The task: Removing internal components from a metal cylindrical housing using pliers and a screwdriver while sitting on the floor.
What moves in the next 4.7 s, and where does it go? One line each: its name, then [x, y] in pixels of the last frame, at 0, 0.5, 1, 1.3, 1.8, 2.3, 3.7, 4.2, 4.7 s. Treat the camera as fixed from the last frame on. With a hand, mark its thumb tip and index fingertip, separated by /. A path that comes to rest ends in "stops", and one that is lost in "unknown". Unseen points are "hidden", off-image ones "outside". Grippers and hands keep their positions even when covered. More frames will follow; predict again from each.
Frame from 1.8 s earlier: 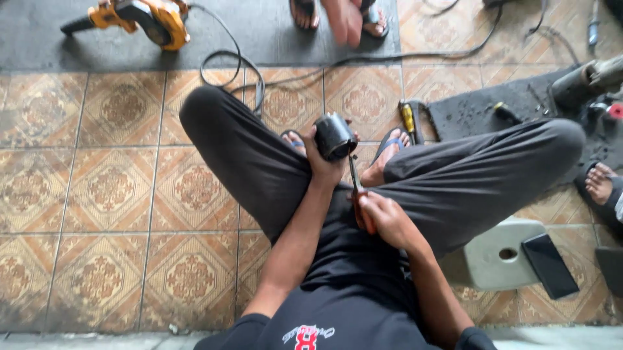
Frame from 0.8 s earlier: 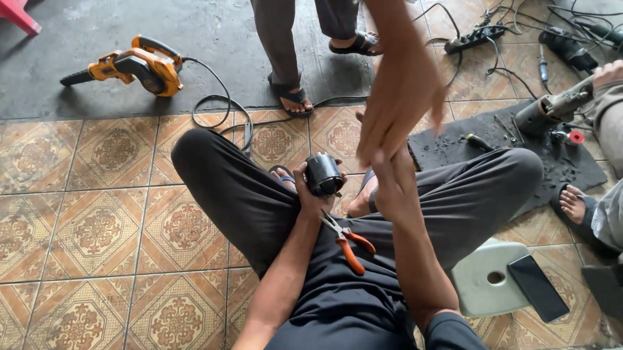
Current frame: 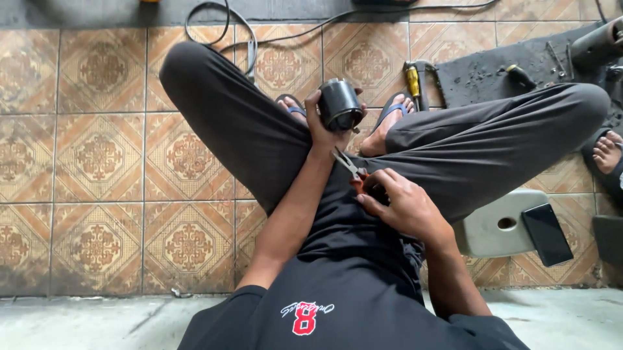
black metal cylindrical housing: [341, 105] [344, 102] [342, 98] [345, 99] [346, 100] [348, 100] [340, 100] [346, 100] [353, 99]
orange-handled needle-nose pliers: [357, 176] [370, 172] [367, 164] [368, 158] [370, 154] [374, 155] [374, 153] [385, 151] [392, 142]
left hand: [315, 87]/[337, 81] [319, 85]/[342, 78] [318, 89]/[340, 74] [324, 90]/[343, 74] [324, 90]/[346, 75] [331, 92]/[340, 75] [316, 92]/[344, 74] [327, 91]/[339, 73] [336, 87]/[344, 77]
right hand: [358, 201]/[367, 188] [369, 183]/[371, 183] [381, 158]/[367, 162] [383, 156]/[375, 168] [388, 155]/[376, 167] [374, 164]/[371, 163] [381, 160]/[371, 166] [382, 159]/[387, 156] [395, 148]/[393, 141]

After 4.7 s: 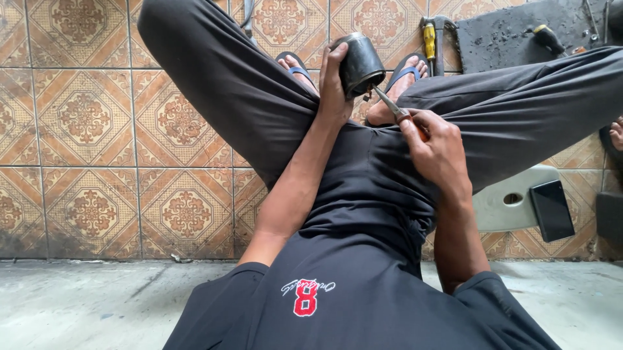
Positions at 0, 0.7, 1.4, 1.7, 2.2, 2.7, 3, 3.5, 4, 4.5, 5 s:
black metal cylindrical housing: [359, 64] [363, 63] [372, 66] [370, 63] [363, 61] [361, 60] [359, 60] [359, 57] [362, 58] stops
orange-handled needle-nose pliers: [401, 115] [400, 105] [395, 106] [392, 103] [388, 100] [385, 94] [382, 90] stops
left hand: [341, 50]/[350, 38] [337, 48]/[354, 51] [355, 52]/[368, 37] [350, 50]/[363, 36] [338, 48]/[350, 42] [337, 46]/[348, 45] [331, 46]/[345, 46] [333, 44]/[345, 44] [347, 43]/[352, 40] [350, 46]/[358, 40] [347, 44]/[353, 39]
right hand: [405, 124]/[403, 116] [412, 110]/[413, 127] [408, 109]/[405, 125] [405, 105]/[398, 118] [405, 100]/[400, 101] [402, 88]/[393, 101] [395, 98]/[389, 94] [396, 88]/[387, 102] [390, 92]/[382, 109] [390, 96]/[385, 107] [377, 95]/[384, 105]

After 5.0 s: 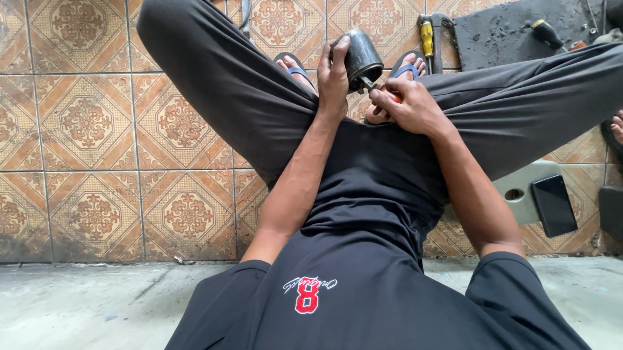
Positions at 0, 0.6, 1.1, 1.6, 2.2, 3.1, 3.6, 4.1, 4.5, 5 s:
black metal cylindrical housing: [361, 60] [365, 61] [367, 62] [367, 61] [365, 62] [367, 64] [366, 64] [367, 64] [360, 59] [334, 67]
left hand: [343, 44]/[350, 38] [353, 44]/[358, 44] [354, 45]/[358, 43] [350, 44]/[356, 44] [349, 45]/[354, 45] [354, 46]/[357, 46] [353, 46]/[358, 44] [348, 47]/[356, 53] [336, 46]/[346, 44] [305, 57]/[324, 54]
right hand: [375, 94]/[382, 104] [365, 109]/[383, 109] [366, 106]/[378, 108] [363, 105]/[379, 113] [363, 110]/[378, 112] [367, 109]/[379, 111] [363, 102]/[377, 108] [363, 103]/[376, 104] [366, 102]/[380, 104] [371, 94]/[375, 87]

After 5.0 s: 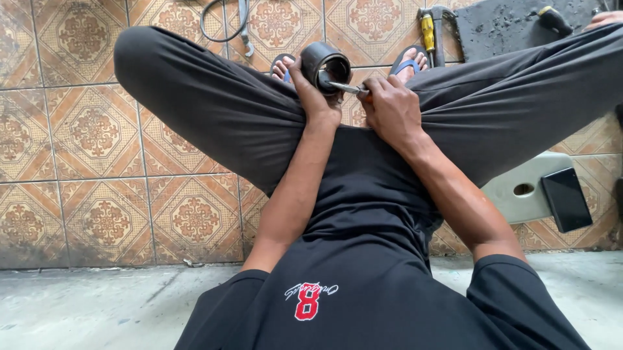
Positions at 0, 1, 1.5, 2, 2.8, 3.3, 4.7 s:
black metal cylindrical housing: [326, 68] [328, 68] [330, 63] [323, 63] [336, 55] [339, 52] [324, 52]
orange-handled needle-nose pliers: [362, 92] [361, 92] [365, 90] [367, 85] [402, 56] [403, 56] [372, 86]
left hand: [295, 61]/[315, 56] [293, 62]/[307, 56] [300, 56]/[315, 52] [288, 61]/[305, 53] [309, 47]/[326, 41] [313, 46]/[332, 39] [335, 51]/[309, 41]
right hand: [363, 94]/[367, 86] [364, 105]/[362, 93] [376, 106]/[362, 79] [382, 92]/[367, 54] [396, 69]/[392, 61] [396, 71]/[392, 62] [373, 91]/[370, 100]

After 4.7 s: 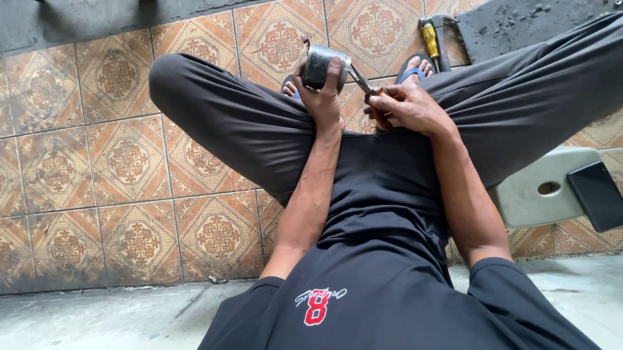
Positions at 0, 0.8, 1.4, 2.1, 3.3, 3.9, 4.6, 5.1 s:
black metal cylindrical housing: [324, 68] [342, 67] [330, 69] [332, 72] [330, 69] [337, 77] [330, 78] [331, 76]
orange-handled needle-nose pliers: [372, 95] [370, 100] [370, 98] [373, 99] [356, 89] [373, 126] [356, 144] [389, 141]
left hand: [334, 66]/[310, 59] [368, 73]/[334, 56] [313, 63]/[330, 58] [315, 64]/[336, 60] [313, 56]/[328, 65] [311, 60]/[330, 68] [306, 64]/[328, 72] [302, 63]/[327, 71]
right hand: [373, 101]/[371, 109] [371, 104]/[376, 114] [390, 103]/[375, 105] [379, 121]/[393, 115] [350, 92]/[361, 107] [375, 129]/[378, 154] [356, 158]/[361, 159] [394, 153]/[398, 166]

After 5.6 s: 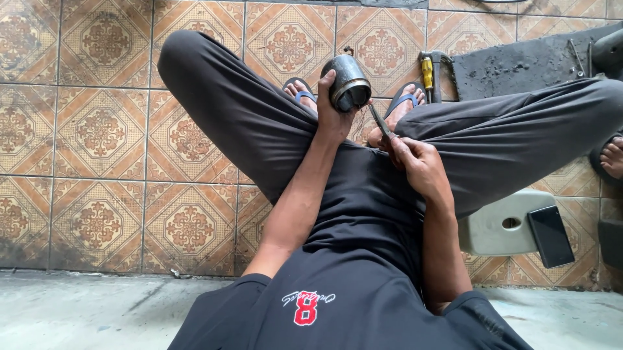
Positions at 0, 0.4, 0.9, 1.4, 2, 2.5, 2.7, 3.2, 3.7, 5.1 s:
black metal cylindrical housing: [348, 83] [352, 84] [353, 82] [346, 85] [347, 87] [348, 90] [347, 90] [354, 87] [363, 91] [369, 90]
orange-handled needle-nose pliers: [389, 136] [390, 138] [382, 147] [368, 158] [378, 150] [375, 148] [375, 147] [379, 146] stops
left hand: [330, 65]/[344, 73] [336, 67]/[350, 77] [339, 70]/[351, 65] [327, 66]/[347, 75] [321, 73]/[355, 88] [322, 72]/[359, 87] [322, 74]/[358, 86] [332, 71]/[364, 78] [343, 71]/[371, 81] [357, 77]/[372, 76]
right hand: [393, 140]/[395, 166] [392, 143]/[390, 165] [385, 156]/[381, 169] [374, 170]/[379, 187] [391, 155]/[394, 179] [386, 145]/[383, 170] [387, 145]/[380, 163] [369, 163]/[375, 138] [360, 162]/[373, 168] [380, 156]/[364, 141]

